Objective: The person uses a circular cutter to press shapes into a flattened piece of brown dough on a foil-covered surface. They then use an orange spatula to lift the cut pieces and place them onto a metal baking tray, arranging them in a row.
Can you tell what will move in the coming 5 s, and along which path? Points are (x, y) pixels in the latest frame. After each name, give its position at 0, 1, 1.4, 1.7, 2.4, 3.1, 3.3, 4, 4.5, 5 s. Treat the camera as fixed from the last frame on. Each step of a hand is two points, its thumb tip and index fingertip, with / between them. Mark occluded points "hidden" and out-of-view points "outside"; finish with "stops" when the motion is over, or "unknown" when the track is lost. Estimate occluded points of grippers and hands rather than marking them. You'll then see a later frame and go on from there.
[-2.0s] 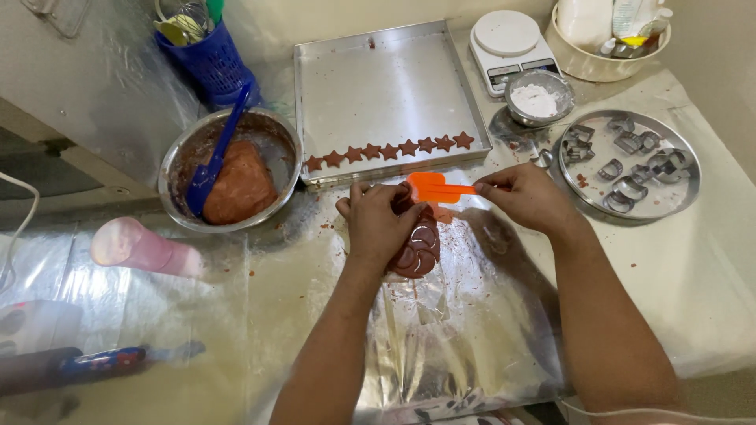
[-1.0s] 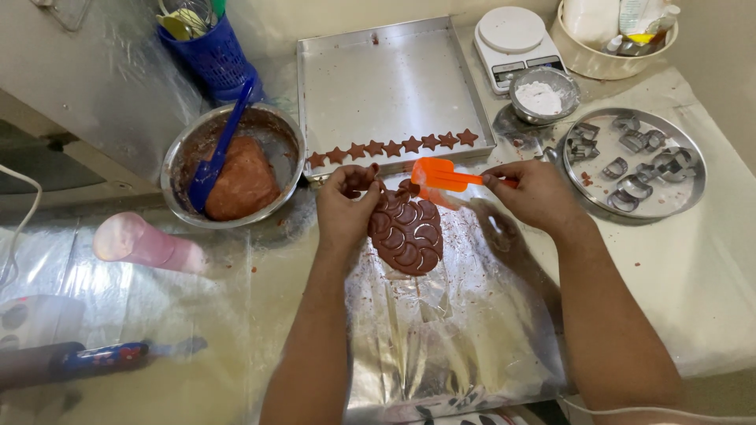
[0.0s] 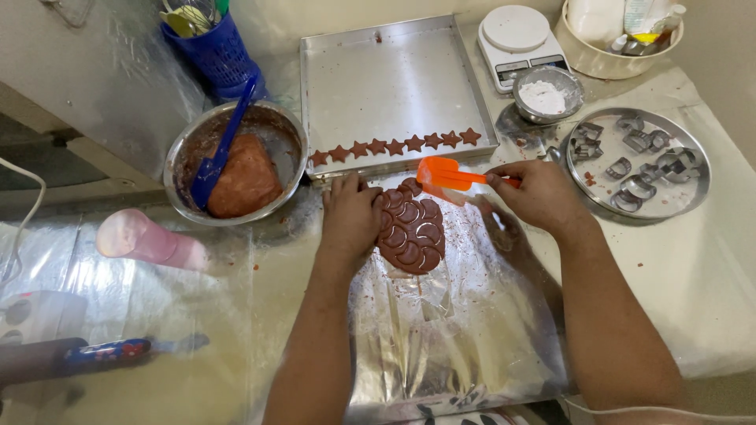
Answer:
left hand: (380, 201)/(381, 194) (353, 193)/(352, 186) (406, 198)/(398, 190) (403, 197)/(399, 193) (355, 191)/(350, 194) (412, 204)/(403, 198) stops

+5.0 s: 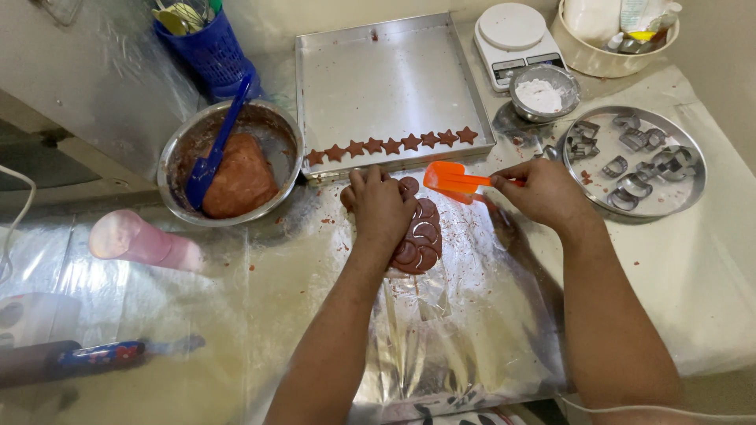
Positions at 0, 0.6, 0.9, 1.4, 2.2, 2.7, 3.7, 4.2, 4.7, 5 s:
brown crescent dough piece: (410, 184) (410, 184) (410, 184) (410, 184) (410, 184) (410, 184) (410, 184) (412, 179) (404, 191) (374, 161)
left hand: (407, 199)/(399, 197) (406, 198)/(398, 194) (403, 195)/(395, 193) (378, 189)/(375, 188) (408, 205)/(405, 197) (392, 196)/(386, 192) (413, 190)/(402, 179) (418, 188)/(417, 177) (403, 198)/(397, 174) (348, 190)/(345, 184)
right hand: (496, 185)/(496, 179) (496, 185)/(494, 180) (495, 184)/(494, 178) (496, 184)/(495, 178) (500, 183)/(495, 178) (498, 182)/(496, 176) (492, 187)/(492, 180) (496, 188)/(501, 177) (410, 197)/(410, 188) (371, 166)/(374, 155)

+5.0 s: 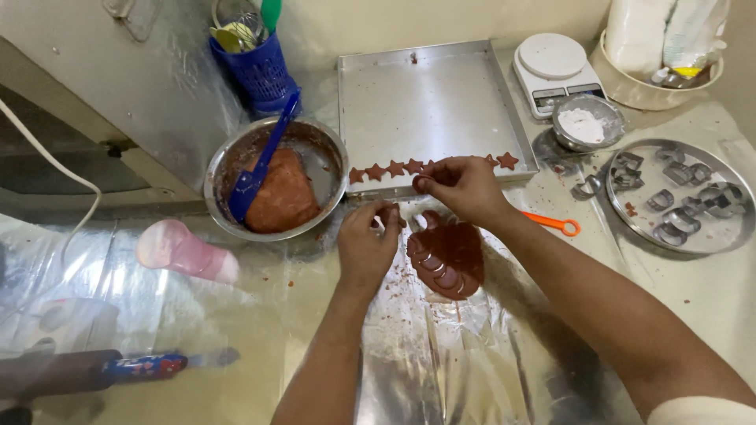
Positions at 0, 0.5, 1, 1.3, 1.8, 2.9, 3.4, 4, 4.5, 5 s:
brown crescent dough piece: (421, 183) (356, 153) stops
brown crescent dough piece: (431, 218) (431, 218) (431, 218) (431, 218) (431, 218) (431, 218) (432, 221) (435, 220) (436, 203) (450, 193)
left hand: (394, 211)/(391, 205) (385, 208)/(380, 204) (388, 209)/(384, 205) (386, 210)/(383, 205) (388, 211)/(384, 204) (426, 227)/(422, 211) (426, 216)/(421, 214) (437, 221)/(435, 212) (443, 230)/(428, 190) (418, 219)/(415, 206)
right hand: (417, 188)/(420, 177) (356, 156)/(351, 133) (354, 157)/(350, 149) (356, 158)/(351, 149) (372, 145)/(370, 136) (438, 223)/(435, 212) (437, 224)/(435, 197) (435, 224)/(437, 191) (439, 218)/(440, 185) (450, 208)/(453, 183)

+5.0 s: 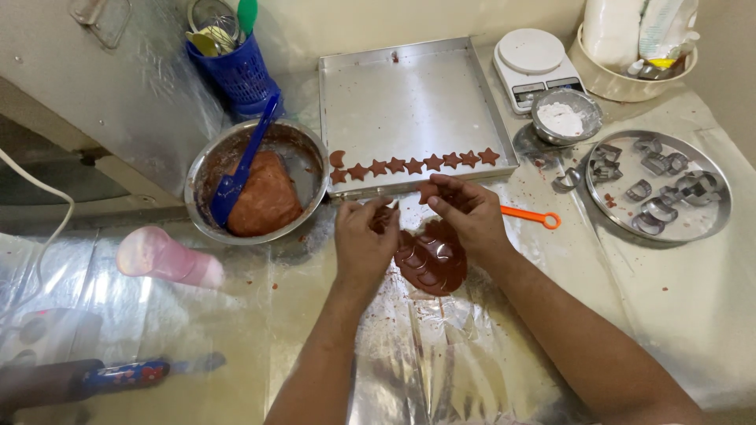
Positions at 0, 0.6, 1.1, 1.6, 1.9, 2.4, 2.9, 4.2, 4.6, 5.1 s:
brown crescent dough piece: (426, 190) (410, 219) (406, 204) (349, 152) (348, 157) stops
left hand: (398, 217)/(394, 204) (417, 221)/(409, 201) (390, 208)/(390, 200) (366, 202)/(361, 200) stops
right hand: (428, 204)/(431, 180) (416, 226)/(407, 202) (409, 206)/(409, 178) (350, 153)/(341, 116) (348, 157)/(337, 121) (351, 155)/(340, 122) (351, 158)/(339, 130) (354, 155)/(356, 148) stops

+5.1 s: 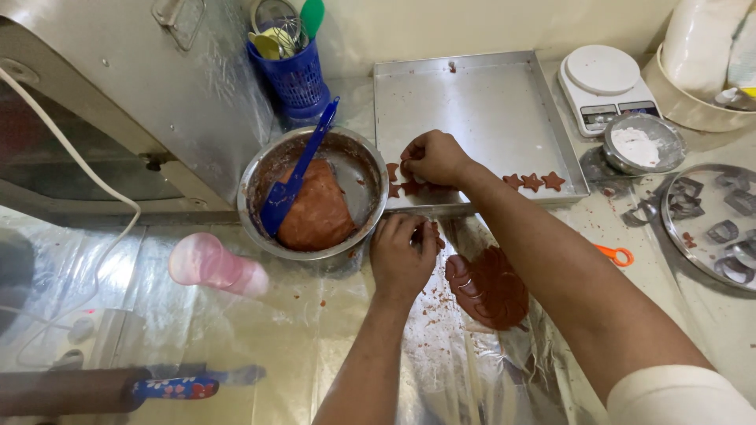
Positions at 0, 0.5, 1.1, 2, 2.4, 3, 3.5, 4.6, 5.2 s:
right hand: (406, 166)/(405, 162) (406, 169)/(405, 162) (409, 167)/(407, 160) (406, 170)/(402, 166) (406, 174)/(394, 134) (406, 172)/(395, 135) (408, 165)/(400, 144) (385, 168)/(385, 164) (389, 163)/(383, 158)

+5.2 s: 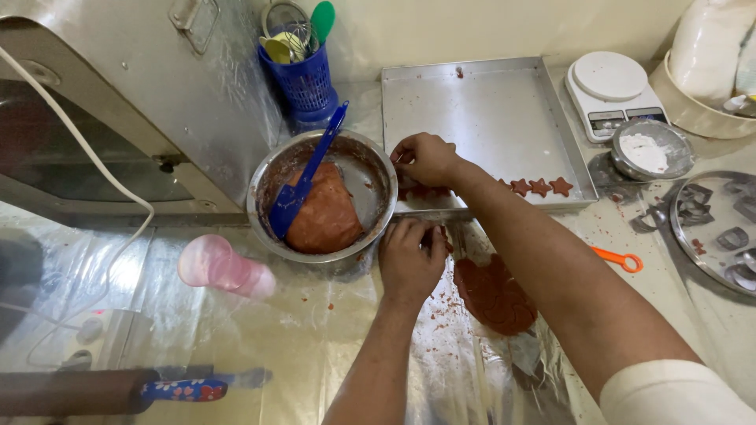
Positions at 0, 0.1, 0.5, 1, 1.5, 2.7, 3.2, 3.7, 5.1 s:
orange spatula: (602, 254) (602, 254) (602, 254) (602, 254) (602, 254) (634, 270) (659, 271) (672, 281) (699, 299)
left hand: (436, 231)/(432, 229) (436, 231)/(432, 230) (435, 230)/(432, 229) (435, 231)/(432, 229) (434, 231)/(428, 214) (474, 263)/(484, 246) (502, 254)/(509, 241) (524, 275)/(515, 265) (539, 260)/(525, 249)
right hand: (397, 167)/(392, 162) (396, 168)/(391, 161) (399, 167)/(392, 159) (399, 169)/(398, 162) (518, 186)/(516, 177) (587, 262)/(590, 253) (601, 256)/(594, 248) (594, 259)/(589, 247) (600, 265)/(598, 250)

